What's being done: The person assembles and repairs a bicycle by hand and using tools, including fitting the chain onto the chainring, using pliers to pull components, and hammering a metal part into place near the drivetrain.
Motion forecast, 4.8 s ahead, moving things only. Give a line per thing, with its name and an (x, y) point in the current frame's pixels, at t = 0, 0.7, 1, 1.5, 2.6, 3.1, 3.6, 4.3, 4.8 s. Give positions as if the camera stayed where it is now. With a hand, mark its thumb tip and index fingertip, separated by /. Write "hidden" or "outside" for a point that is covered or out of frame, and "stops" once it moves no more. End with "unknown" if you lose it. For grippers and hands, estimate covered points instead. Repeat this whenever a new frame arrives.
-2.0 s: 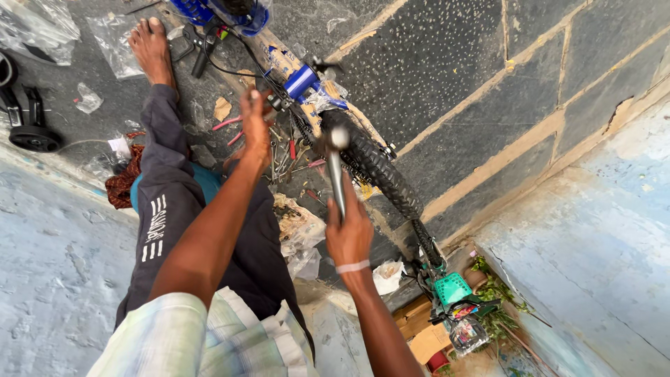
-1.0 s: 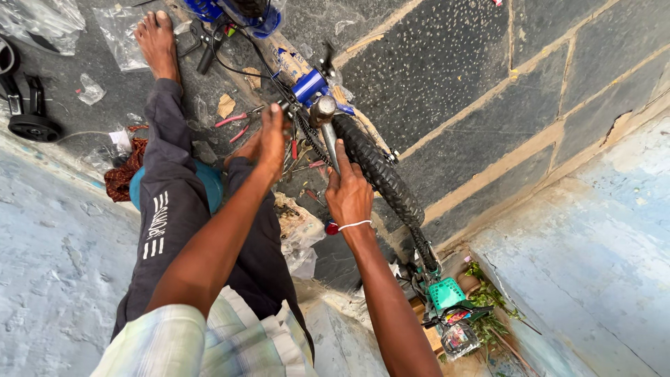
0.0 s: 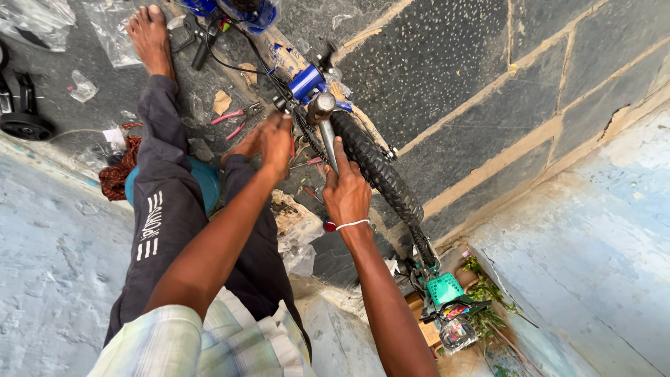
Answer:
metal hammer: (327, 130) (330, 131) (330, 134) (347, 160) (312, 256) (320, 250) (313, 248) (417, 136) (350, 136)
left hand: (287, 117)/(284, 113) (276, 105)/(271, 94) (262, 83)/(258, 84) (263, 85)/(265, 83) (290, 128)/(304, 145) (277, 115)/(296, 133) (258, 94)/(275, 94) (280, 102)/(289, 110) (272, 118)/(299, 136)
right hand: (330, 167)/(341, 136) (333, 169)/(345, 139) (333, 171)/(344, 142) (336, 185)/(351, 165) (315, 277)/(322, 266) (321, 268)/(329, 263) (314, 267)/(319, 259) (390, 169)/(432, 137) (351, 180)/(363, 137)

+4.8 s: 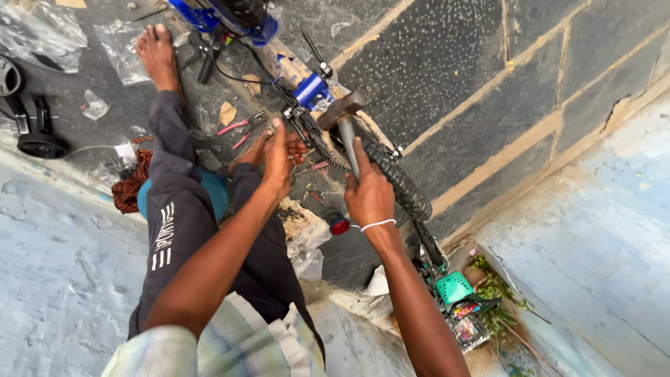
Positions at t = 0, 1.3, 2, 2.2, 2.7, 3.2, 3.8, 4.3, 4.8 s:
metal hammer: (348, 136) (334, 127) (334, 124) (333, 123) (365, 143) (346, 232) (331, 266) (328, 261) (328, 261)
left hand: (276, 122)/(301, 140) (274, 115)/(297, 131) (290, 122)/(284, 112) (285, 126)/(277, 106) (291, 127)/(285, 107) (265, 112)/(255, 106) (267, 114)/(269, 113) (286, 121)/(285, 122) (252, 79)/(258, 83)
right hand: (350, 178)/(361, 136) (352, 172)/(348, 133) (353, 174)/(348, 131) (349, 172)/(348, 132) (363, 179)/(376, 131) (339, 259)/(358, 226) (326, 285)/(338, 257) stops

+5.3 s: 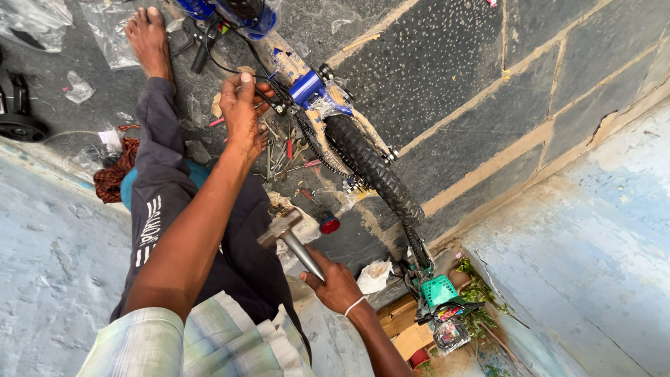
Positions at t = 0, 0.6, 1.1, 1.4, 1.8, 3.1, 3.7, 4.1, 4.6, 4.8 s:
metal hammer: (299, 252) (307, 259) (312, 262) (312, 260) (317, 261) (316, 264) (322, 260) (320, 260) (326, 254) (325, 259)
black bicycle crank with chainring: (283, 106) (291, 108) (295, 110) (297, 111) (293, 106) (289, 85) stops
left hand: (247, 74)/(252, 77) (283, 133)/(302, 140) (287, 120)/(300, 142) (300, 133)/(304, 146) (280, 115)/(277, 120) (312, 106)/(312, 98) (298, 109)/(288, 108) (306, 110)/(303, 109) (51, 174)/outside (109, 130)/(84, 97)
right hand: (299, 276)/(306, 242) (309, 279)/(315, 251) (310, 282)/(319, 256) (310, 279)/(319, 253) (314, 279)/(323, 253) (311, 279)/(321, 258) (317, 275)/(328, 255) stops

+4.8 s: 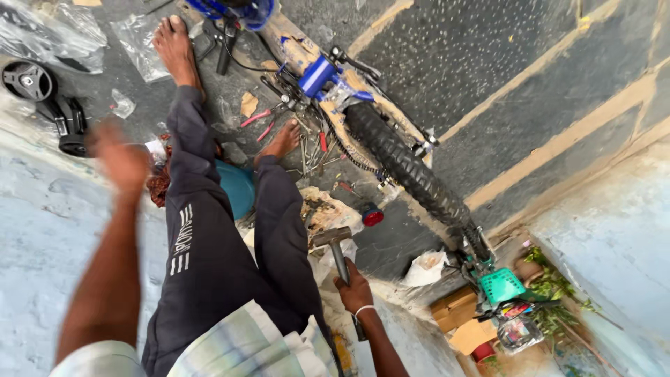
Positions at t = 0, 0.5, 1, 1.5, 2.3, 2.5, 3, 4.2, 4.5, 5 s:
metal hammer: (340, 262) (320, 267) (329, 267) (347, 224) (338, 161) stops
black bicycle crank with chainring: (291, 99) (299, 108) (303, 112) (297, 107) (296, 113) (279, 114) (287, 114) (278, 111) stops
left hand: (134, 137)/(110, 108) (314, 143)/(307, 142) (301, 133)/(300, 134) (284, 111)/(284, 116) (286, 119)/(287, 121) (261, 129)/(269, 133) (290, 136)/(292, 135) (245, 101)/(255, 100) (300, 145)/(296, 138) (245, 82)/(249, 80)
right hand: (335, 280)/(346, 258) (313, 284)/(326, 261) (322, 284)/(335, 264) (336, 244)/(347, 235) (338, 196)/(347, 165) stops

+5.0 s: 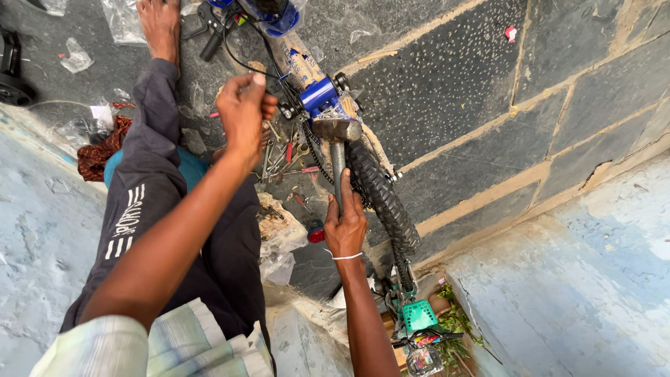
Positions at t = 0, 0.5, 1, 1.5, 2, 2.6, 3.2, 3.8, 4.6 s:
metal hammer: (338, 163) (337, 164) (351, 166) (421, 150) (333, 238) (304, 286) (301, 267) (363, 235) (334, 250)
black bicycle crank with chainring: (292, 109) (292, 112) (292, 112) (293, 114) (299, 96) (294, 95) (299, 106) (300, 105) (305, 117)
left hand: (260, 78)/(262, 77) (290, 131)/(288, 128) (289, 136)/(289, 124) (292, 134)/(290, 124) (263, 69)/(260, 56) (252, 71)/(246, 58) (270, 83)/(262, 71) (299, 105)/(299, 103) (285, 123)/(286, 124)
right hand: (335, 198)/(348, 168) (334, 198)/(348, 169) (339, 195)/(359, 163) (390, 175)/(407, 157) (319, 267)/(343, 237) (297, 302)/(310, 277) (294, 287)/(309, 264) (347, 265)/(373, 232) (319, 275)/(344, 245)

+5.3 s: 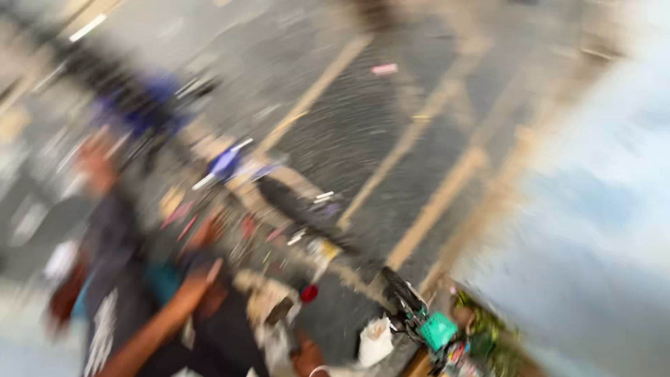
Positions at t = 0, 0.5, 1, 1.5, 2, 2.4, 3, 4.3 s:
metal hammer: (290, 330) (259, 267) (233, 213) (228, 187) (222, 155) (232, 180) (226, 177) (226, 177)
black bicycle crank with chainring: (207, 180) (207, 180) (207, 180) (207, 180) (207, 180) (207, 180) (234, 134) (239, 146)
left hand: (226, 233)/(232, 248) (169, 251)/(167, 249) (48, 281)/(62, 257) (47, 189)/(65, 165) (166, 175)/(176, 157) (227, 196)/(230, 180) (214, 146)/(212, 134) (234, 156)/(220, 156)
right hand: (294, 338)/(298, 316) (308, 298)/(312, 282) (238, 222)/(248, 220) (225, 197)/(232, 191) (202, 211)/(207, 196) (207, 281)/(215, 267) (260, 221)/(270, 210) (245, 219)/(255, 207)

